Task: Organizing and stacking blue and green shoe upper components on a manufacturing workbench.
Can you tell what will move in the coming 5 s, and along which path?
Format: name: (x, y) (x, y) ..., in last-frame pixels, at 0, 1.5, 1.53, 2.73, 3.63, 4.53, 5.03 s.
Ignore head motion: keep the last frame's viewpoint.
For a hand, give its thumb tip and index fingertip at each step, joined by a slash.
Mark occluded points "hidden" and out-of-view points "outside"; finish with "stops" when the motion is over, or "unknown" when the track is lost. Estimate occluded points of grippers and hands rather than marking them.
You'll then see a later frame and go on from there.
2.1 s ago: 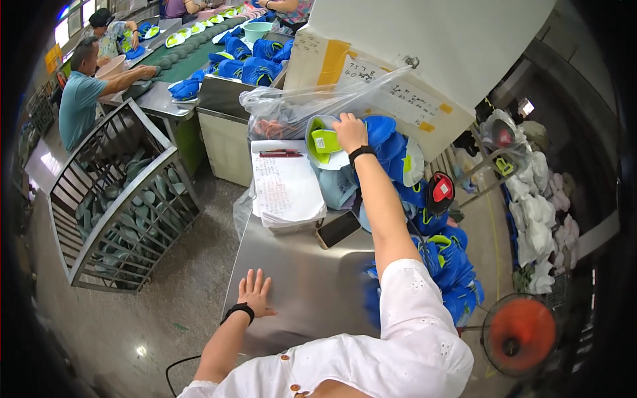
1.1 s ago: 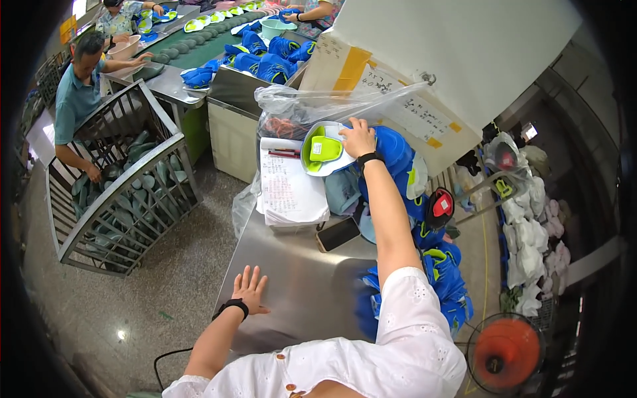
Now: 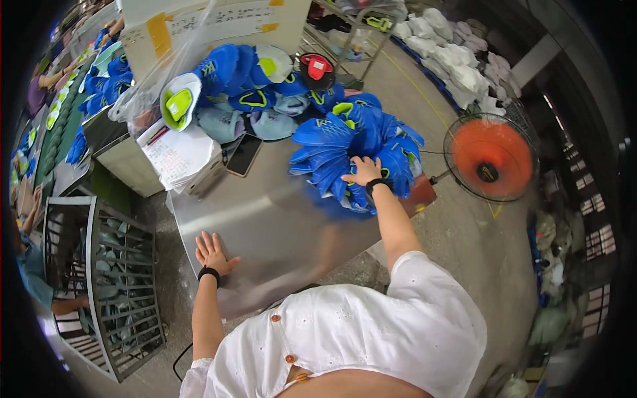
stack of nested blue shoe uppers: (326, 144) (237, 218) (238, 217) (236, 233) (250, 241) (255, 235) (245, 235)
stack of nested blue shoe uppers: (390, 154) (319, 231) (320, 231) (322, 223) (332, 199) (344, 199) (343, 195)
left hand: (237, 262)/(212, 235) (221, 254)/(207, 238) (222, 249)/(208, 232) (259, 243)/(248, 226) (282, 292)/(278, 270) (252, 201)/(250, 170) (269, 199)/(268, 194)
right hand: (343, 180)/(354, 159) (268, 256)/(268, 254) (268, 256)/(269, 254) (309, 279)/(304, 271) (335, 252)/(310, 244) (312, 180)/(296, 158) (303, 198)/(294, 190)

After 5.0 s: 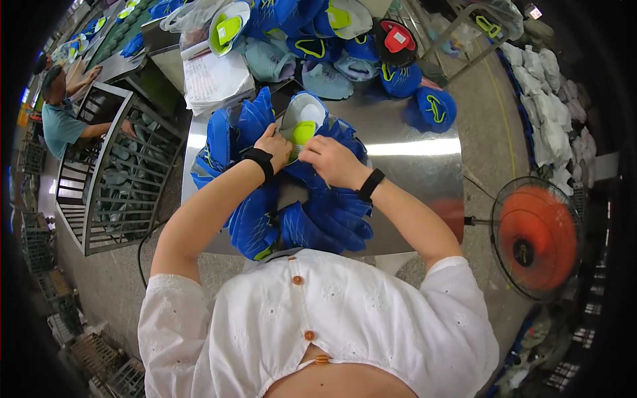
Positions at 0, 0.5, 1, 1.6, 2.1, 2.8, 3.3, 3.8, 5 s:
stack of nested blue shoe uppers: (237, 181) (234, 187) (233, 194) (229, 194) (225, 185) (229, 183) (239, 188) (241, 177) (233, 180)
stack of nested blue shoe uppers: (336, 194) (337, 188) (336, 193) (331, 193) (333, 190) (335, 194) (339, 194) (357, 183) (357, 181)
white string: hidden hidden hidden hidden hidden (308, 131) (295, 142) (377, 107) (431, 177)
left hand: (282, 156)/(284, 150) (267, 152)/(270, 149) (269, 153)/(270, 151) (269, 156)/(268, 155) (282, 164)/(286, 149) (295, 146)/(292, 151) (290, 139)/(294, 139) (285, 112)/(278, 115) (340, 160)/(337, 117)
right hand: (308, 172)/(302, 159) (323, 152)/(325, 136) (306, 166)/(306, 159) (284, 168)/(291, 170) (297, 162)/(295, 167) (309, 121)/(305, 132) (299, 144)/(301, 146) (379, 121)/(378, 128) (446, 181)/(443, 180)

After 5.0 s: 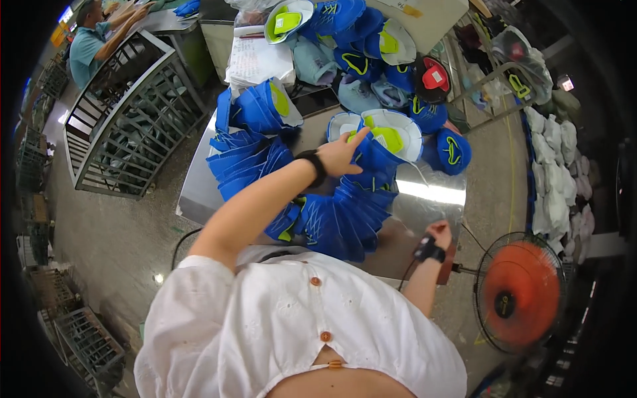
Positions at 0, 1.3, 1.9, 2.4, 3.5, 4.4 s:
stack of nested blue shoe uppers: (244, 164) (227, 175) (225, 173) (214, 175) (151, 10) outside
stack of nested blue shoe uppers: (358, 197) (363, 167) stops
white string: (428, 209) (317, 230) (280, 212) stops
left hand: (350, 171)/(356, 131) (207, 208)/(203, 194) (208, 219)/(205, 205) (196, 214)/(194, 205) (136, 47)/(131, 46) outside
right hand: (441, 216)/(438, 215) (319, 249)/(315, 244) (239, 123)/(248, 101) (241, 156)/(236, 133) outside outside

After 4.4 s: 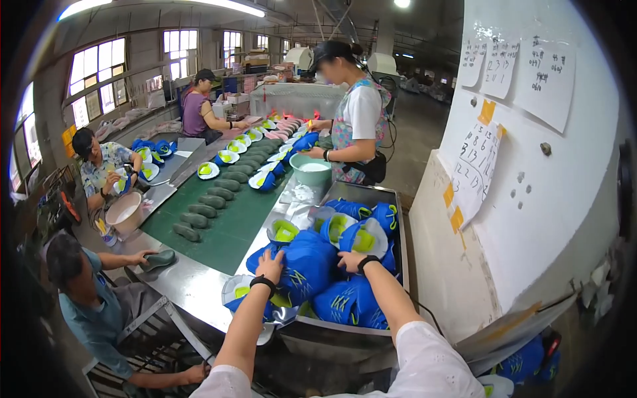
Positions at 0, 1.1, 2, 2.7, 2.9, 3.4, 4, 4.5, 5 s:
stack of nested blue shoe uppers: (302, 265) (289, 255) stops
left hand: (282, 268)/(279, 254) outside outside outside outside unknown
right hand: (349, 268)/(338, 262) outside unknown

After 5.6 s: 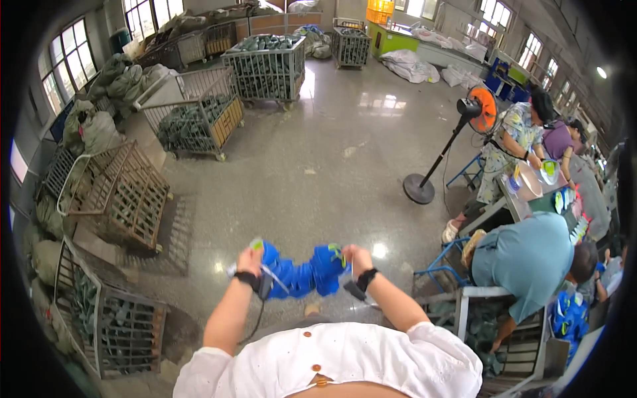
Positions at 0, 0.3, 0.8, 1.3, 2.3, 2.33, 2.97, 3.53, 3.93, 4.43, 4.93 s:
stack of nested blue shoe uppers: (297, 275) (312, 77) (378, 73) (407, 79) (447, 74) (446, 75) (489, 103) (542, 165) stops
white string: (344, 261) (382, 142) (394, 112) (386, 93) (435, 74) (436, 75) (495, 105) (538, 144) (533, 139) (523, 136) hidden
left hand: (250, 246)/(255, 252) (239, 119)/(249, 113) (351, 78)/(357, 76) (376, 70)/(381, 72) (430, 64)/(433, 66) (431, 67)/(433, 68) (485, 88)/(488, 91) (533, 136)/(531, 137) (529, 132)/(527, 133) (526, 134)/(527, 136) (491, 123)/(494, 123)
right hand: (349, 249)/(344, 250) (398, 124)/(389, 119) (410, 113)/(403, 107) (428, 99)/(424, 96) (451, 87)/(449, 88) (452, 87)/(450, 88) (503, 101)/(501, 100) (535, 139)/(534, 142) (529, 137)/(527, 139) (509, 128)/(508, 129) (452, 105)/(450, 105)

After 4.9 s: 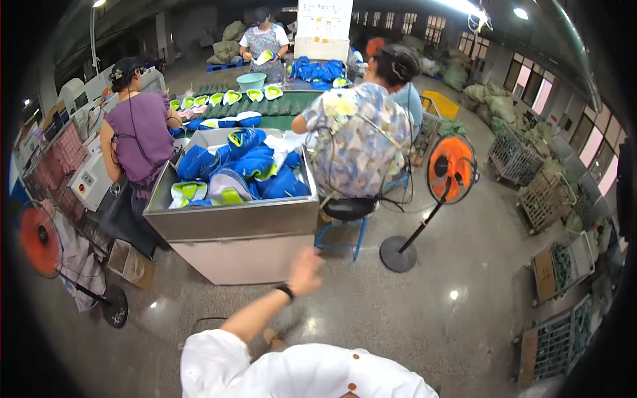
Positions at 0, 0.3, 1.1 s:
left hand: (312, 278)/(316, 263) (412, 353)/(426, 344) (497, 259)/(498, 263)
right hand: (385, 358)/(386, 360) (412, 365)/(407, 366) (484, 294)/(484, 293)

